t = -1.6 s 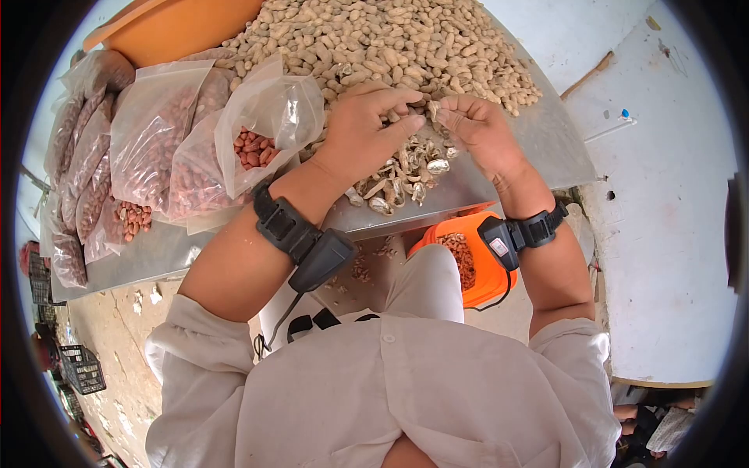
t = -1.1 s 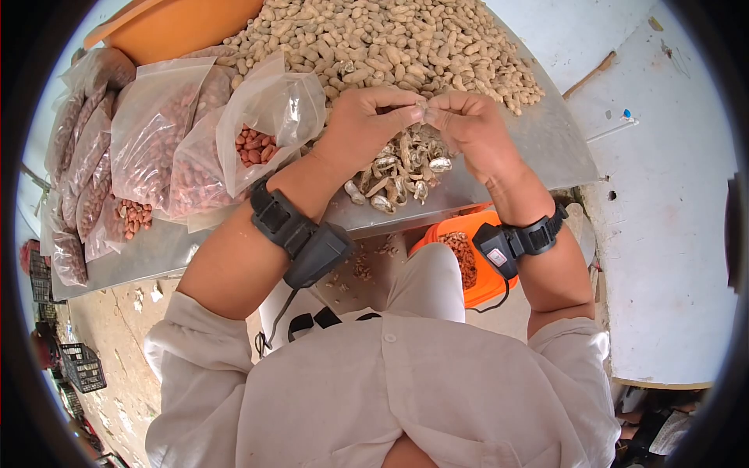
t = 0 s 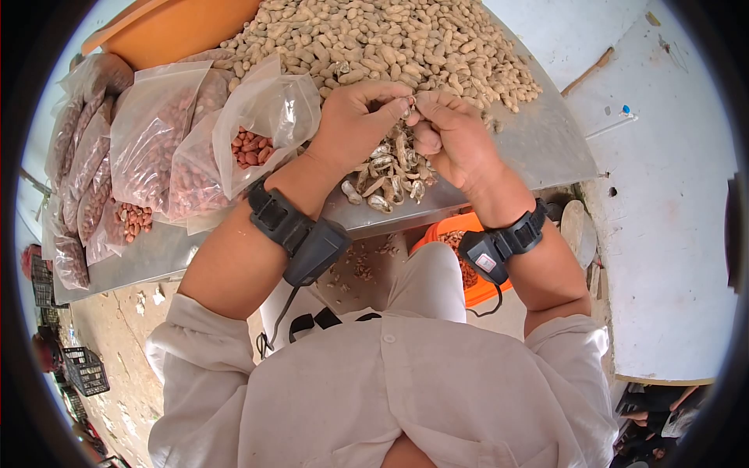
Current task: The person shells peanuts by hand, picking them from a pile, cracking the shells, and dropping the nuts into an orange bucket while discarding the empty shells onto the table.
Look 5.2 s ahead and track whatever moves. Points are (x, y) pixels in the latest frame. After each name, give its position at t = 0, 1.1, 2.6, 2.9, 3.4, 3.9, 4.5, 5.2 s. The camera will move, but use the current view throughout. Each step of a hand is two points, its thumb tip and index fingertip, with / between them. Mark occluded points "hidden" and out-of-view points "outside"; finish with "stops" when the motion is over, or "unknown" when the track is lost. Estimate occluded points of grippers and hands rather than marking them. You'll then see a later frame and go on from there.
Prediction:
right hand: (420, 97)/(412, 102) (453, 54)/(439, 56) (467, 128)/(464, 125) (462, 116)/(456, 110) (440, 92)/(424, 85) (304, 89)/(287, 64) (462, 111)/(453, 103) (453, 118)/(447, 111)

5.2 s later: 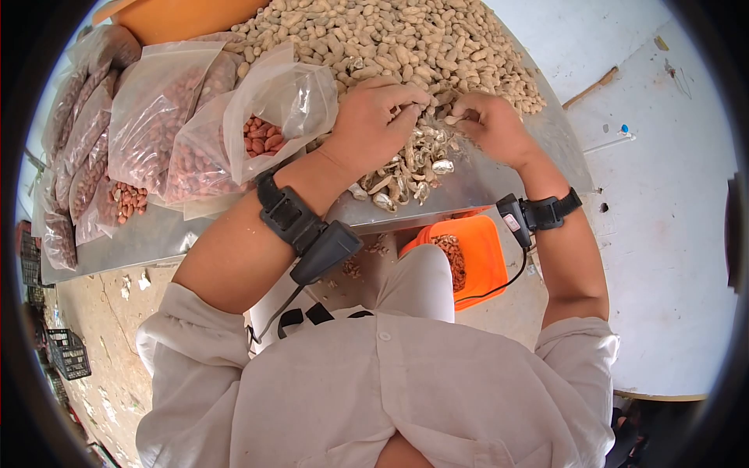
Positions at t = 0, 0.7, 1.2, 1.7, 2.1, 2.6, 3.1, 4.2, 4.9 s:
peanut in shell: (452, 119) (428, 95) (421, 91) (420, 84) (421, 82) (433, 80) hidden hidden hidden
left hand: (414, 109)/(422, 96) (426, 101)/(429, 91) (415, 92)/(419, 87) (410, 85)/(415, 85) (410, 85)/(417, 82) (425, 111)/(432, 94) (423, 109)/(423, 106) (410, 101)/(414, 92) (424, 101)/(426, 92)
right hand: (463, 124)/(458, 116) (438, 106)/(430, 97) (425, 103)/(429, 103) (426, 93)/(419, 106) (434, 81)/(421, 100) (441, 85)/(431, 93) (498, 106)/(491, 107) (472, 122)/(483, 123) (445, 102)/(434, 91)

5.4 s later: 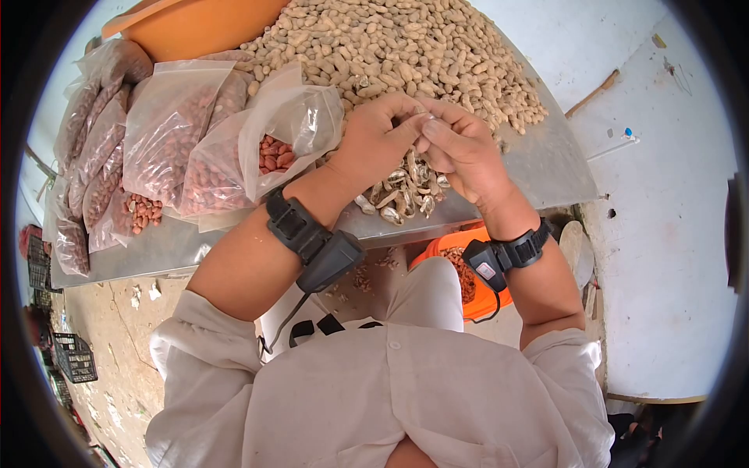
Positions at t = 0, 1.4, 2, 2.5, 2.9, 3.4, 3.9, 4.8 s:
peanut in shell: hidden hidden hidden hidden (450, 122) (433, 115) stops
left hand: (424, 120)/(421, 119) (431, 129)/(436, 110) (419, 120)/(416, 116) (418, 122)/(421, 112) (419, 124)/(421, 110) (426, 124)/(432, 107) (433, 129)/(436, 116) (428, 128)/(434, 131)
right hand: (429, 124)/(421, 110) (445, 115)/(433, 125) (482, 125)/(477, 122) (457, 129)/(457, 127) (454, 128)/(455, 128) (450, 110)/(444, 132) (443, 109)/(421, 129) (438, 112)/(419, 117)

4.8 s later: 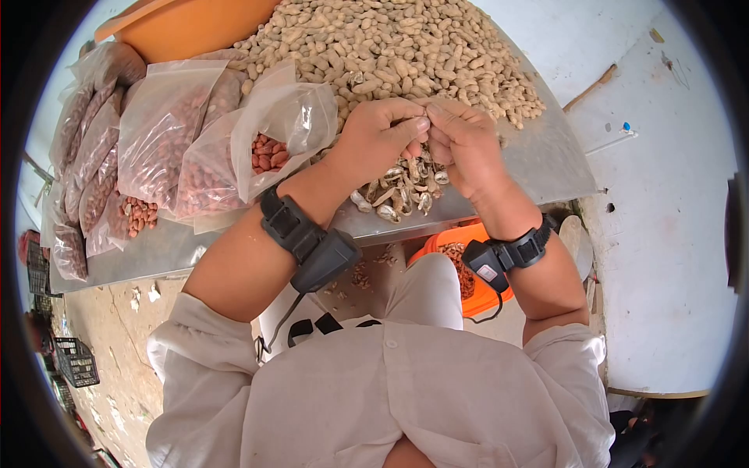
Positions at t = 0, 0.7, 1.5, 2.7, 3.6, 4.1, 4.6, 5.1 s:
left hand: (424, 124)/(430, 127) (423, 126)/(434, 109) (409, 125)/(422, 114) (425, 117)/(429, 108) (418, 111)/(419, 120) (421, 104)/(430, 102) (423, 110)/(424, 109) (416, 101)/(418, 104)
right hand: (434, 108)/(415, 113) (449, 106)/(431, 121) (465, 123)/(465, 121) (444, 114)/(430, 107) (416, 121)/(414, 134) (438, 105)/(430, 122) (425, 118)/(420, 133) (422, 110)/(419, 128)

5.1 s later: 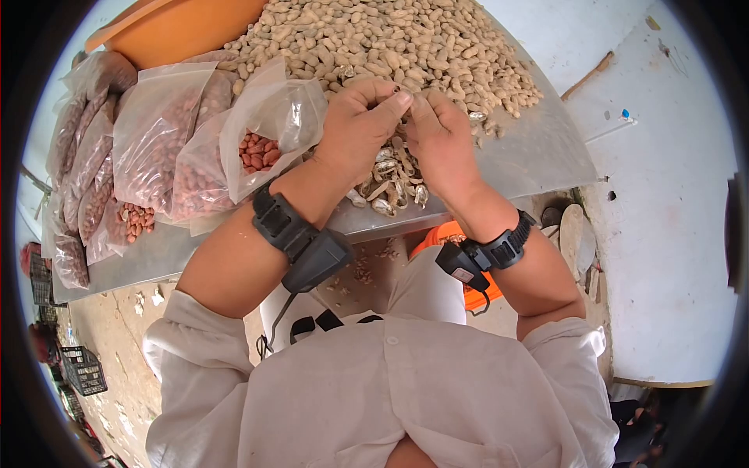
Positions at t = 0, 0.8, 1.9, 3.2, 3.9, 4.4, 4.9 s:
peanut in shell: hidden hidden hidden hidden (417, 94) (411, 110) (411, 92)
left hand: (405, 91)/(408, 95) (401, 93)/(405, 91) (410, 124)/(413, 104) (408, 117)/(412, 101) (415, 101)/(417, 89) (415, 111)/(416, 109) (411, 95)/(422, 103)
right hand: (413, 101)/(411, 119) (417, 88)/(409, 101) (413, 52)/(395, 58) (471, 118)/(472, 112) (425, 103)/(422, 98) (412, 110)/(400, 103) (419, 96)/(404, 92)

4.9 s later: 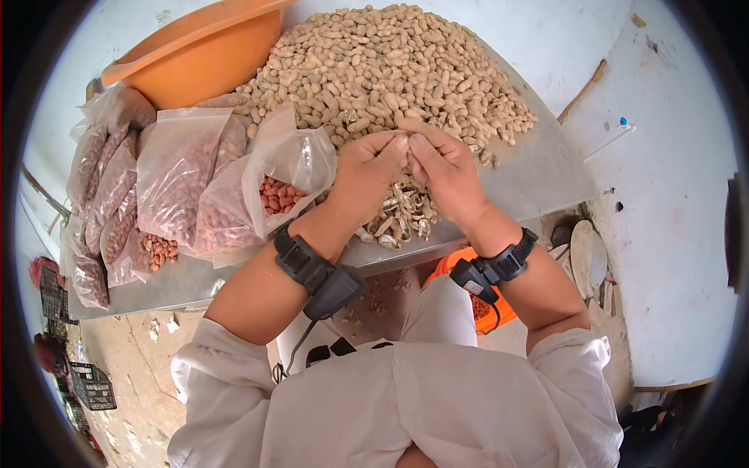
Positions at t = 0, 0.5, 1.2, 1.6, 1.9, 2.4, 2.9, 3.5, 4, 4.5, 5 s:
peanut in shell: (406, 137) (407, 132) (424, 149) (418, 153) (413, 152) (412, 162) hidden hidden hidden hidden hidden
peanut in shell: hidden hidden hidden hidden hidden hidden hidden (481, 132) (416, 146) (407, 142) (403, 139)
left hand: (406, 140)/(417, 146) (405, 140)/(408, 130) (410, 158)/(422, 139) (409, 152)/(411, 139) (402, 144)/(399, 135) (402, 146)/(398, 135) (416, 172)/(416, 157) (410, 164)/(415, 150) (412, 148)/(415, 134) (404, 143)/(404, 142) (398, 138)/(401, 145)
right hand: (413, 140)/(400, 137) (421, 121)/(402, 131) (429, 132)/(416, 145) (422, 134)/(412, 142) (421, 137)/(411, 138) (416, 156)/(409, 150) (490, 134)/(487, 129) (482, 144)/(483, 142) (411, 158)/(426, 152) (411, 150)/(413, 154) (409, 139)/(405, 153)

